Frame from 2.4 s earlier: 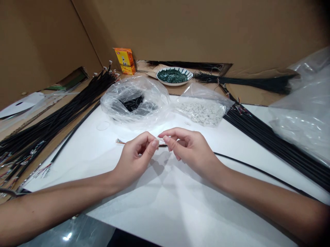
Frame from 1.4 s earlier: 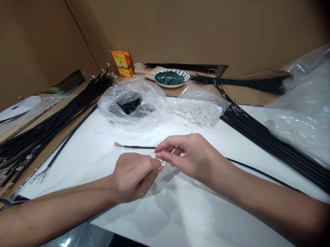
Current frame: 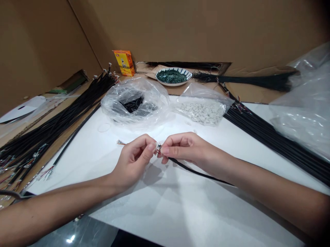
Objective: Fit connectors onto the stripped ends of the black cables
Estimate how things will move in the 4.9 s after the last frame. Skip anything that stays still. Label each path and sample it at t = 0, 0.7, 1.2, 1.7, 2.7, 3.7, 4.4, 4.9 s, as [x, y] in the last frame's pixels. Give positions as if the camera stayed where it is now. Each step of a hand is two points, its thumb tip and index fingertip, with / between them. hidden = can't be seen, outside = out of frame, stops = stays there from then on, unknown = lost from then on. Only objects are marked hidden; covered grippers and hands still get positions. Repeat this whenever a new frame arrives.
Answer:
black cable with stripped ends: [206, 176] [210, 184] [210, 184] [237, 160] [225, 156] [232, 157] [229, 157] [228, 156]
left hand: [154, 146]/[154, 155] [160, 147]/[159, 156] [160, 147]/[159, 157] [161, 147]/[158, 157] [157, 144]/[153, 155] [156, 144]/[152, 155] [157, 146]/[158, 153] [158, 141]/[158, 151]
right hand: [159, 151]/[162, 157] [165, 157]/[166, 164] [165, 155]/[166, 164] [162, 154]/[166, 164] [163, 144]/[162, 143] [163, 142]/[168, 155] [163, 141]/[160, 142] [163, 141]/[162, 144]

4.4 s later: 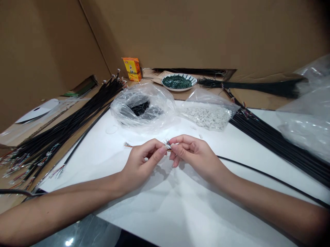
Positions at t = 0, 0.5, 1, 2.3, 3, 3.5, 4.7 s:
black cable with stripped ends: [237, 163] [236, 162] [224, 159] [228, 156] [230, 159] [230, 159] [238, 163]
left hand: [165, 150]/[165, 157] [165, 144]/[164, 154] [166, 147]/[165, 158] [166, 147]/[167, 158] [167, 146]/[168, 157] [167, 146]/[168, 157] [169, 143]/[168, 154]
right hand: [171, 145]/[167, 145] [170, 145]/[169, 147] [169, 150]/[168, 154] [171, 144]/[172, 151] [171, 144]/[173, 150] [170, 146]/[172, 152] [171, 144]/[170, 153]

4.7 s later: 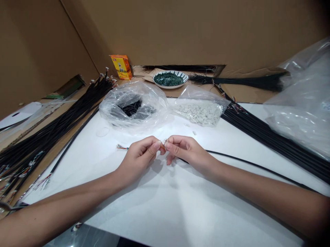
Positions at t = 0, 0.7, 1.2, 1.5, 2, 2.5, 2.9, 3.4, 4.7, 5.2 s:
black cable with stripped ends: [230, 157] [228, 156] [224, 155] [224, 155] [223, 154] [223, 154] [223, 155] [224, 155] [225, 156] [227, 156]
left hand: [162, 143]/[162, 153] [163, 143]/[163, 154] [163, 142]/[162, 152] [163, 141]/[163, 152] [162, 141]/[162, 153] [162, 141]/[162, 154] [161, 141]/[161, 153] [163, 142]/[162, 154] [160, 145]/[158, 156] [161, 149]/[156, 161]
right hand: [164, 143]/[164, 152] [163, 142]/[167, 154] [167, 140]/[168, 151] [167, 141]/[168, 151] [167, 142]/[169, 151] [167, 143]/[169, 153] [167, 143]/[169, 152] [166, 143]/[167, 153] [165, 151]/[167, 155] [165, 152]/[168, 157]

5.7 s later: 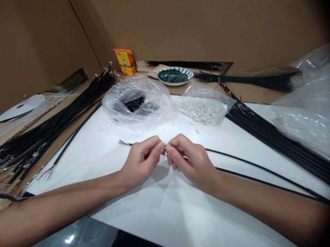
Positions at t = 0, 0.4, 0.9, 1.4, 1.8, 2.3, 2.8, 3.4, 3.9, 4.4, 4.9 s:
black cable with stripped ends: [233, 156] [227, 156] [217, 156] [228, 158] [232, 157] [233, 156] [234, 157] [236, 157] [235, 156] stops
left hand: [165, 145]/[160, 157] [164, 144]/[163, 154] [163, 144]/[161, 155] [163, 141]/[164, 152] [163, 141]/[168, 148] [164, 143]/[167, 152] [163, 147]/[167, 152] [164, 142]/[164, 152] stops
right hand: [168, 150]/[170, 154] [169, 144]/[172, 151] [166, 145]/[171, 152] [166, 139]/[168, 145] [167, 138]/[169, 143] [166, 140]/[168, 142] [166, 139]/[170, 147] [168, 141]/[169, 151] stops

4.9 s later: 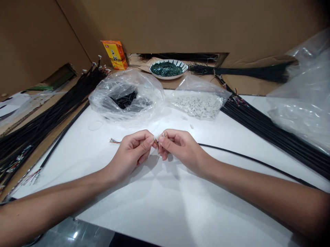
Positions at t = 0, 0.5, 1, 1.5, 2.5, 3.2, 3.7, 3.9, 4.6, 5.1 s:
black cable with stripped ends: [225, 150] [226, 152] [227, 152] [226, 153] [221, 150] [215, 150] [221, 150] [222, 151] [223, 151] [227, 152]
small white connector: [154, 138] [155, 140] [154, 140] [154, 139] [154, 142] [156, 144] [155, 141] [156, 139] [158, 143] [161, 138]
left hand: [154, 137]/[155, 149] [154, 138]/[151, 151] [152, 141]/[148, 154] [154, 138]/[152, 149] [151, 146]/[152, 154] [155, 148]/[151, 157] [155, 141]/[155, 151] [155, 140]/[156, 150] [156, 146]/[159, 149] [158, 143]/[163, 141]
right hand: [156, 139]/[160, 150] [157, 139]/[162, 151] [155, 139]/[161, 153] [157, 138]/[160, 151] [156, 142]/[161, 148] [153, 149]/[160, 150] [156, 139]/[157, 141] [157, 139]/[160, 144] [158, 137]/[162, 143] [159, 135]/[165, 140]

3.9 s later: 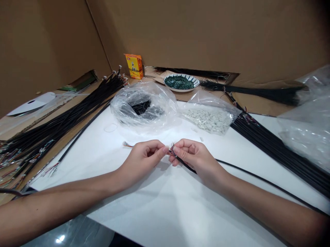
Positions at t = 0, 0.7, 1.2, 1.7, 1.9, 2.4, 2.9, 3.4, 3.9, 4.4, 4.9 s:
black cable with stripped ends: [236, 167] [237, 168] [240, 169] [240, 168] [241, 169] [238, 168] [239, 166] [236, 165] [245, 169] [249, 171] [246, 170]
left hand: [169, 149]/[167, 158] [170, 154]/[172, 158] [171, 152]/[176, 151] [171, 149]/[174, 148] [170, 149]/[175, 149] [167, 150]/[166, 155] [171, 147]/[169, 154] [173, 146]/[170, 154] [172, 147]/[168, 156] [173, 149]/[166, 158] [173, 149]/[165, 159]
right hand: [171, 148]/[173, 153] [173, 146]/[175, 153] [174, 145]/[178, 150] [175, 143]/[179, 149] [174, 147]/[177, 153] [173, 146]/[171, 151] [174, 144]/[174, 151] [174, 150]/[176, 154] [175, 155]/[182, 158] [178, 157]/[184, 163] [178, 157]/[183, 163]

